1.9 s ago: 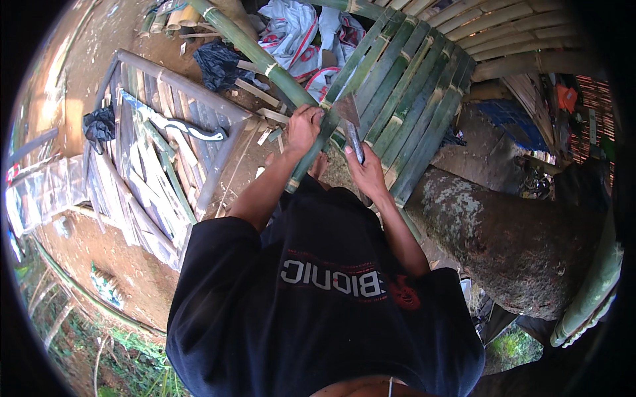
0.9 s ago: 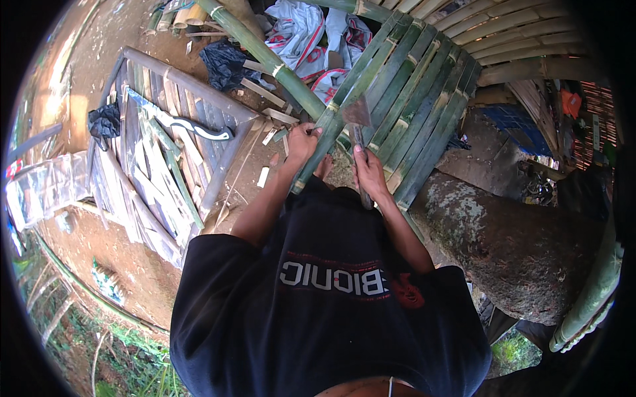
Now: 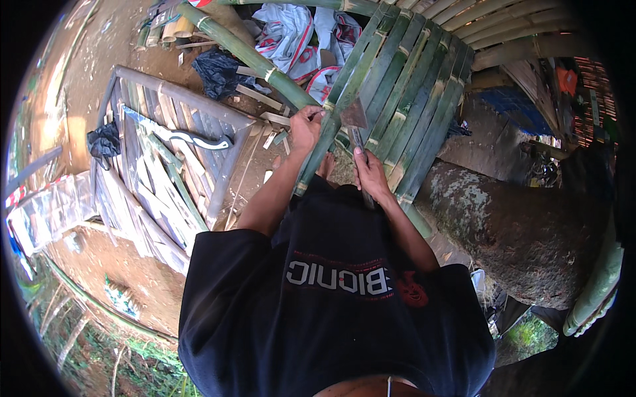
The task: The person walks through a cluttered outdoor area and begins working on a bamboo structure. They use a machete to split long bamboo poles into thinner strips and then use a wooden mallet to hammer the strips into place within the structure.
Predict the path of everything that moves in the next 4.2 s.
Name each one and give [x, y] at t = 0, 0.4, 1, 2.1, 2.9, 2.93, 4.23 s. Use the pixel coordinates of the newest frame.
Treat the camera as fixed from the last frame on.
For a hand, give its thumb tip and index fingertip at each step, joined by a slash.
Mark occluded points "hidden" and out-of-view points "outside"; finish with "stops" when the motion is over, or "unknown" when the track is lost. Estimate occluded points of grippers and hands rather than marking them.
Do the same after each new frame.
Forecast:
left hand: [322, 112]/[320, 111] [322, 115]/[323, 113] [323, 115]/[322, 114] [321, 116]/[320, 110] [317, 128]/[314, 132] stops
right hand: [358, 150]/[355, 162] [353, 145]/[353, 155] [355, 140]/[352, 156] [355, 137]/[353, 152] [355, 143]/[352, 158] stops

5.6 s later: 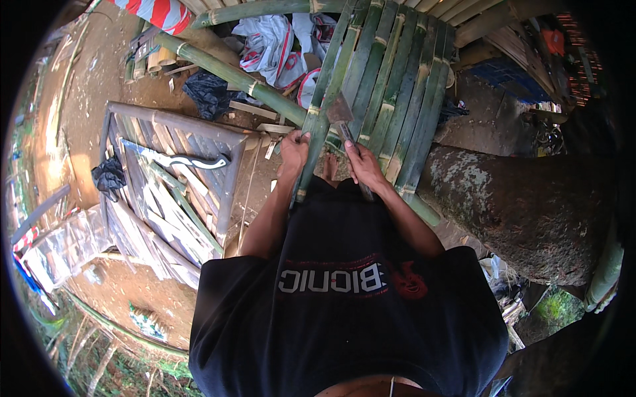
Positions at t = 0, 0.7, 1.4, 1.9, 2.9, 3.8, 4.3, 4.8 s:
hatchet with wooden handle: [345, 133] [346, 134] [338, 128] [334, 132] [330, 135] [381, 136] [393, 152] [382, 145]
long green bamboo slat: [320, 93] [320, 95] [318, 99] [318, 97] [319, 96] [314, 108] stops
left hand: [306, 134]/[307, 137] [306, 133]/[306, 136] [308, 133]/[307, 136] [306, 133]/[308, 136] [307, 130]/[307, 134] [294, 174]/[288, 162] outside/[356, 394] [275, 133]/[278, 122]
right hand: [348, 143]/[348, 158] [349, 144]/[350, 159] [340, 138]/[343, 151] [332, 142]/[334, 153] [332, 142]/[334, 146] [380, 142]/[377, 158] [393, 158]/[387, 172] [383, 153]/[378, 168]

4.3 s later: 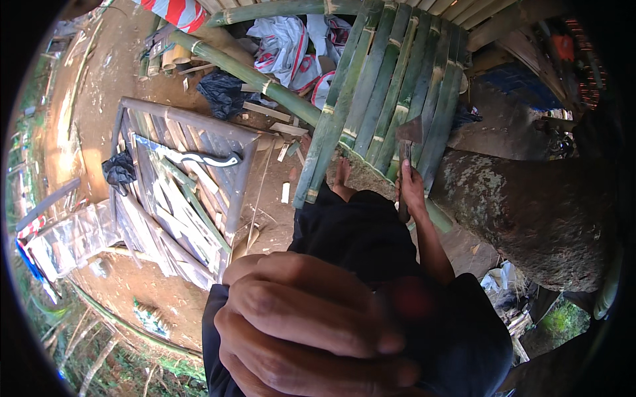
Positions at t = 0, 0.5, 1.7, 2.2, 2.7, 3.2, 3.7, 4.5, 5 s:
hatchet with wooden handle: [406, 155] [395, 147] [380, 28] [377, 20] [401, 36] [412, 49] [390, 12] [380, 10] [378, 6]
long green bamboo slat: [331, 99] [331, 99] [336, 86] [339, 76] [340, 71] [340, 67] [342, 65] [340, 76] [339, 82]
small metal nail: hidden [286, 118] [349, 39] [349, 44] [347, 23] [363, 2] [366, 3] hidden hidden
left hand: outside [287, 127]/[291, 116] [353, 41]/[352, 43] [351, 44]/[349, 46] [350, 24]/[348, 25] [362, 2]/[360, 0] [364, 3]/outside [357, 30]/[354, 35] [356, 29]/[355, 35]
right hand: [406, 160]/[400, 175] [396, 155]/[391, 171] [383, 19]/[374, 25] [380, 15]/[369, 20] [407, 33]/[393, 36] [416, 53]/[406, 59] [388, 16]/[386, 26] [380, 14]/[379, 25] [381, 8]/[378, 20]

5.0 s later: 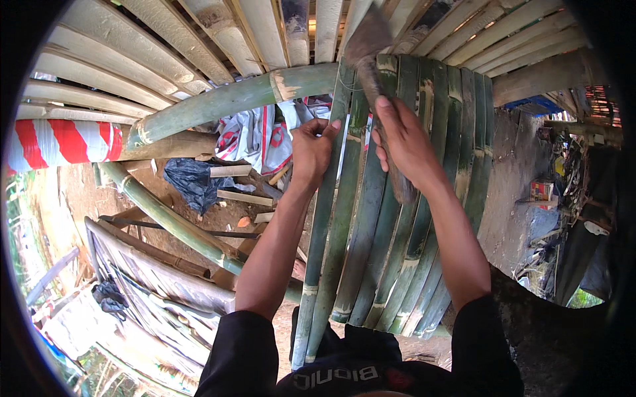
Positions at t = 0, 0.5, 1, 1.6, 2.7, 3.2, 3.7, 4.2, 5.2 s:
hatchet with wooden handle: [374, 87] [400, 75] [375, 97] [379, 108] [408, 149] [435, 190] [330, 309] [256, 391] outside
long green bamboo slat: [322, 213] [324, 210] [325, 213] [328, 213] [330, 214] [340, 241] stops
left hand: [338, 120]/[337, 130] [340, 121]/[338, 131] [340, 118]/[339, 126] [339, 119]/[340, 127] [330, 127]/[333, 136] [311, 292]/[292, 266] [281, 353]/[265, 345] [268, 391]/[263, 388] [315, 392]/[320, 392]
right hand: [383, 96]/[376, 116] [392, 94]/[379, 106] [381, 96]/[372, 117] [379, 114]/[373, 133] [404, 167]/[405, 179] [428, 213]/[445, 194] [315, 318]/[328, 321] [255, 394]/[262, 393] outside/[256, 392]

